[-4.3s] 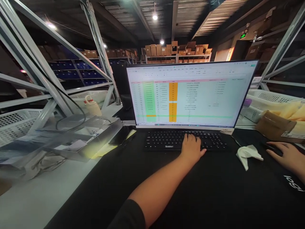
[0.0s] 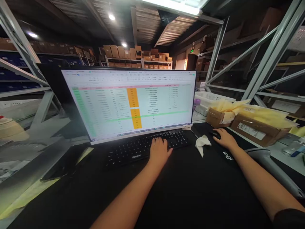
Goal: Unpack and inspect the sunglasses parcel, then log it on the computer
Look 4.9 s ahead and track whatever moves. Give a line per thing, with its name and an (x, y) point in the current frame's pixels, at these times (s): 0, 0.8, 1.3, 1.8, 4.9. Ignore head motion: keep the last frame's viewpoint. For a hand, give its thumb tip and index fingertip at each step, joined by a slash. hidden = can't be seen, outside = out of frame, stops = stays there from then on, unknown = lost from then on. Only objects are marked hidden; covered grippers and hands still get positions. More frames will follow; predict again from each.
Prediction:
right hand: (214, 137)/(213, 130) (215, 136)/(215, 129) (182, 139)/(181, 134) (179, 138)/(178, 132) (216, 135)/(215, 132)

